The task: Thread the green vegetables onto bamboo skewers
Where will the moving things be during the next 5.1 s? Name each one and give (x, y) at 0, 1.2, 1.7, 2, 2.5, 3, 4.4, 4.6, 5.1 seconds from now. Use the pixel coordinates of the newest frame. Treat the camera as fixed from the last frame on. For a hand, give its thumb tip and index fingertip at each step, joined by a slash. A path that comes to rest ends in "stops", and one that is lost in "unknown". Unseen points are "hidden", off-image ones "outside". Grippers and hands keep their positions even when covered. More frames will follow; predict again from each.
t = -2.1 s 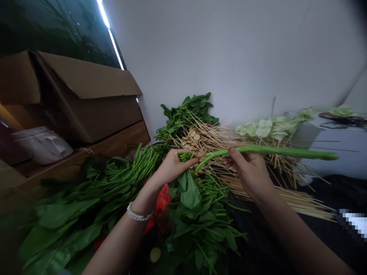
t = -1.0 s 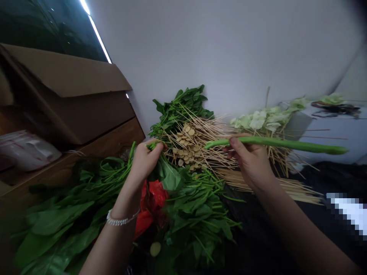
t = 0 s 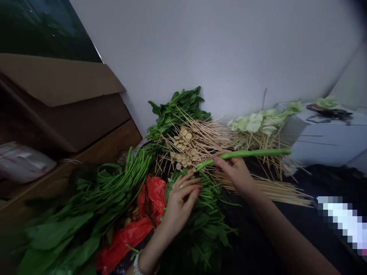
bamboo skewer: hidden hidden hidden hidden hidden (250, 189) (229, 188) stops
thin-stemmed green sprig: hidden hidden hidden hidden hidden hidden (195, 189) (194, 193) (179, 186)
right hand: (214, 159)/(213, 160) (223, 163)/(218, 163) (243, 184)/(241, 185) (240, 187)/(238, 190) (238, 180)/(236, 182) (227, 177)/(222, 171) (223, 188)/(211, 176) stops

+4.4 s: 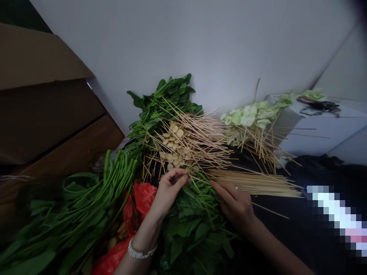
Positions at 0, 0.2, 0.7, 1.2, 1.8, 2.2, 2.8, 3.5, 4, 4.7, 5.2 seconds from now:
bamboo skewer: (232, 194) (232, 194) (234, 195) (237, 195) (236, 199) (239, 205) (234, 197) (256, 177) (245, 184) (225, 194) (225, 194)
thin-stemmed green sprig: (193, 199) (193, 205) (174, 198) (172, 201) (169, 203) (178, 211) (184, 207) (223, 184) (214, 196) (190, 202) (189, 203)
left hand: (190, 176)/(188, 175) (192, 179)/(189, 175) (188, 176)/(188, 172) (189, 178)/(187, 174) (192, 182)/(190, 180) (200, 192)/(200, 189) (201, 191)/(203, 186) (209, 212)/(210, 211) (204, 201)/(206, 201) (176, 171)/(176, 167) (178, 173)/(176, 169)
right hand: (224, 192)/(211, 182) (223, 193)/(210, 182) (224, 192)/(212, 182) (224, 192)/(212, 182) (222, 196)/(211, 186) (218, 199)/(208, 188) (220, 194)/(211, 184) (245, 174)/(239, 168) (234, 179)/(228, 173) (223, 193)/(210, 183) (222, 193)/(210, 184)

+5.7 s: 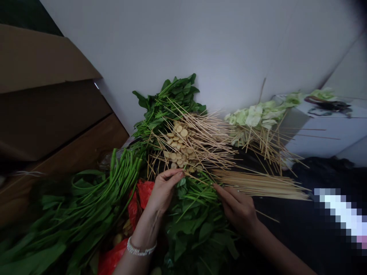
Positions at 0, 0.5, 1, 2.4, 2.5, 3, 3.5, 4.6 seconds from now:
bamboo skewer: (229, 196) (231, 194) (240, 182) (229, 195) (229, 197) (241, 182) (242, 180) (228, 194)
thin-stemmed green sprig: (192, 202) (192, 204) (219, 198) (195, 211) (193, 211) (223, 196) (226, 193) (199, 211)
leafy green sprig: (180, 189) (187, 190) (214, 181) (188, 200) (187, 200) (214, 193) (209, 191) (190, 201)
curved-stem green sprig: hidden hidden hidden (171, 194) (173, 195) (210, 177) (210, 173) (189, 193)
left hand: (184, 174)/(182, 171) (189, 176)/(190, 172) (199, 200)/(200, 199) (185, 176)/(189, 177) (188, 178)/(192, 180) (193, 179)/(198, 175) (190, 180)/(192, 179) (183, 173)/(181, 170)
right hand: (225, 195)/(213, 185) (226, 192)/(216, 184) (236, 181)/(230, 174) (225, 195)/(212, 186) (225, 196)/(212, 187) (236, 183)/(229, 176) (238, 181)/(232, 175) (223, 193)/(214, 187)

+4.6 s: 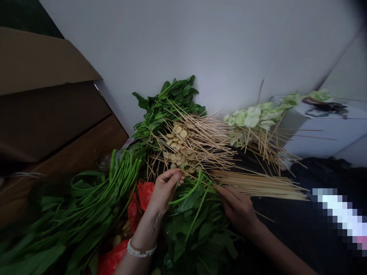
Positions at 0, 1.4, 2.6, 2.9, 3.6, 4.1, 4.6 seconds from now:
bamboo skewer: (227, 195) (256, 192) (228, 194) (229, 194) (234, 184) (250, 180) (230, 187)
thin-stemmed green sprig: (198, 212) (296, 176) (199, 208) (198, 209) (213, 202) (273, 193) (224, 203)
leafy green sprig: (189, 202) (245, 219) (190, 204) (189, 205) (203, 198) (233, 187) (208, 200)
curved-stem green sprig: (188, 193) (253, 189) (191, 192) (190, 192) (205, 178) (221, 175) (205, 187)
leafy green sprig: hidden hidden (177, 183) (178, 182) (199, 174) (223, 168) (197, 187)
left hand: (182, 174)/(181, 171) (197, 183)/(201, 178) (182, 173)/(183, 170) (183, 174)/(183, 172) (180, 170)/(185, 169) (213, 209)/(212, 199) (181, 172)/(182, 166)
right hand: (222, 194)/(213, 187) (242, 191)/(233, 188) (225, 193)/(214, 186) (225, 194)/(214, 187) (232, 186)/(225, 180) (248, 178)/(241, 173) (229, 189)/(222, 184)

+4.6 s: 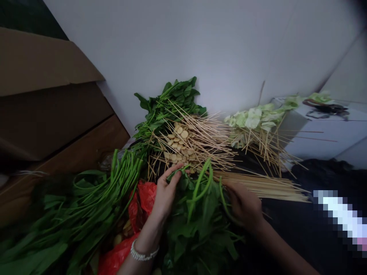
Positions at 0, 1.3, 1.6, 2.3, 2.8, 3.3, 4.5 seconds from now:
bamboo skewer: (231, 188) (228, 195) (228, 197) (230, 196) (260, 176) (249, 175) (246, 176)
thin-stemmed green sprig: (224, 203) (199, 209) (198, 210) (195, 212) (276, 189) (227, 185) (222, 189)
leafy green sprig: (209, 200) (191, 208) (190, 208) (189, 207) (244, 180) (223, 171) (218, 175)
curved-stem green sprig: (205, 187) (190, 194) (190, 194) (191, 192) (237, 177) (229, 163) (225, 163)
leafy green sprig: (197, 187) (187, 185) (187, 186) (187, 182) (229, 164) (217, 154) (212, 156)
leafy green sprig: (176, 175) (176, 183) (176, 185) (182, 184) hidden hidden hidden
left hand: (182, 172)/(183, 167) (183, 172)/(182, 170) (183, 172)/(182, 172) (193, 183)/(193, 169) (202, 190)/(204, 177) (194, 183)/(197, 187) (192, 187)/(188, 192)
right hand: (230, 190)/(222, 185) (224, 194)/(213, 187) (223, 195)/(213, 188) (223, 195)/(214, 188) (256, 177)/(250, 173) (248, 178)/(244, 173) (244, 180)/(239, 175)

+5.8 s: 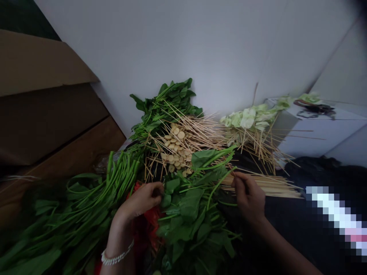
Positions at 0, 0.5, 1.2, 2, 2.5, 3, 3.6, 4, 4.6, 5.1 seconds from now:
bamboo skewer: (237, 176) (225, 186) (218, 193) (219, 195) (220, 195) (220, 196) (241, 172) (239, 174) (234, 178) (221, 193)
thin-stemmed green sprig: (213, 190) (198, 214) (194, 220) (193, 217) (192, 217) (190, 218) (235, 176) (218, 186) (233, 198) (195, 216)
leafy green sprig: (211, 176) (190, 207) (186, 210) (185, 210) (185, 210) (184, 211) (218, 174) (213, 173) (213, 189) (190, 207)
curved-stem green sprig: (217, 164) (194, 187) (184, 199) (184, 197) (184, 198) (183, 199) (223, 161) (220, 162) (211, 177) (187, 196)
leafy green sprig: (205, 158) (184, 178) (174, 192) (175, 191) (174, 192) (173, 195) (218, 152) (212, 156) (208, 164) (179, 190)
leafy green sprig: (169, 194) (166, 187) (165, 192) (166, 193) (166, 194) (167, 195) (203, 145) (202, 147) (192, 159) (166, 191)
left hand: (158, 198)/(162, 198) (172, 179)/(169, 173) (176, 179)/(174, 176) (176, 177)/(174, 172) (178, 179)/(176, 176) (180, 182)/(177, 181) (186, 180)/(189, 177) (197, 199)/(207, 189) (184, 178)/(186, 175) (176, 175)/(174, 173)
right hand: (237, 180)/(232, 176) (223, 191)/(217, 187) (216, 197)/(209, 191) (217, 196)/(209, 190) (219, 196)/(208, 190) (219, 198)/(207, 192) (242, 176)/(237, 171) (239, 177)/(234, 173) (236, 182)/(230, 178) (219, 194)/(211, 190)

